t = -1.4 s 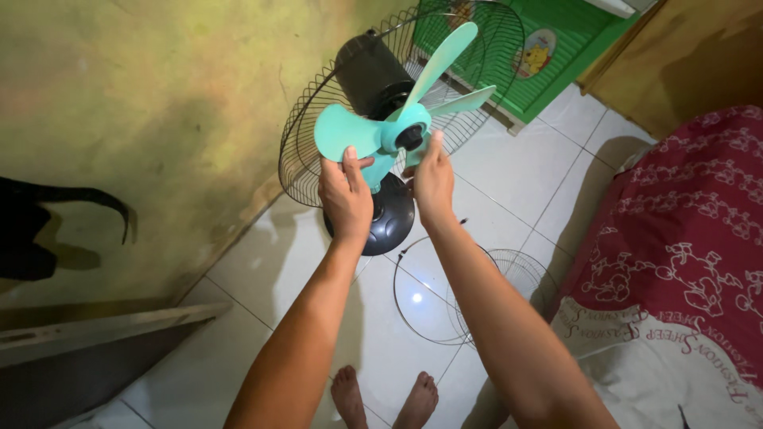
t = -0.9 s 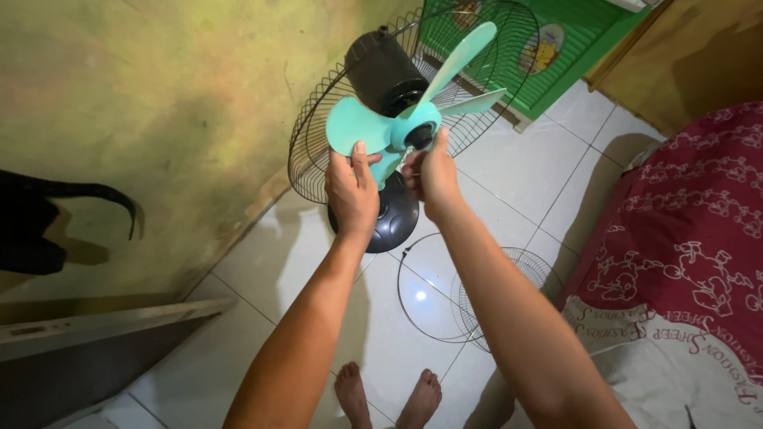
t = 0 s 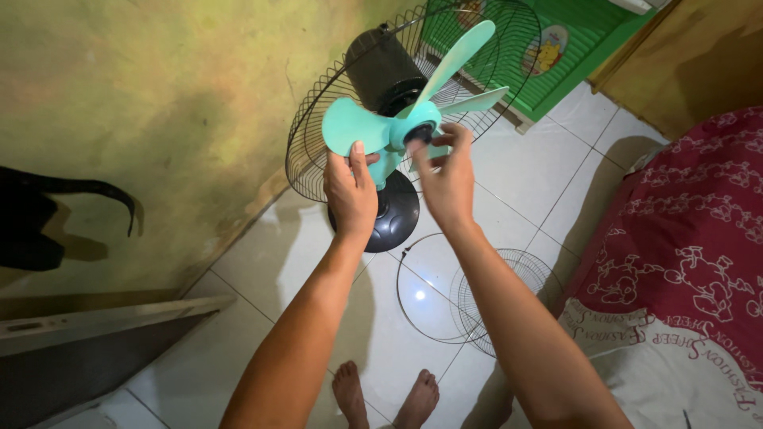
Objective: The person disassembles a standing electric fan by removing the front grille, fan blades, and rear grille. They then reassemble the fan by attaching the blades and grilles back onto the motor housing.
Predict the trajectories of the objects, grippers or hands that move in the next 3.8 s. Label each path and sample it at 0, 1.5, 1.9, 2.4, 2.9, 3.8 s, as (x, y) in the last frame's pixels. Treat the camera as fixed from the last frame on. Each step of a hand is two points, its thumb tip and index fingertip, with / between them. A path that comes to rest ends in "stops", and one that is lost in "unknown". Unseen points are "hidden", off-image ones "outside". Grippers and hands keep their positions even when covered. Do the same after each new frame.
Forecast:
teal five-blade fan propeller: (415, 123) (413, 122) (419, 111) (426, 125) (483, 219) (507, 266)
small black blade cap nut: (418, 136) (434, 153) hidden hidden hidden hidden
left hand: (359, 145)/(358, 142) (354, 151)/(340, 141) (380, 91)/(330, 51) (359, 31)/outside (442, 131)/(461, 105) (469, 276)/(462, 263)
right hand: (429, 136)/(436, 140) (396, 143)/(456, 102) (388, 107)/(438, 83) (410, 119)/(443, 106) (496, 196)/(498, 214) (521, 314)/(520, 319)

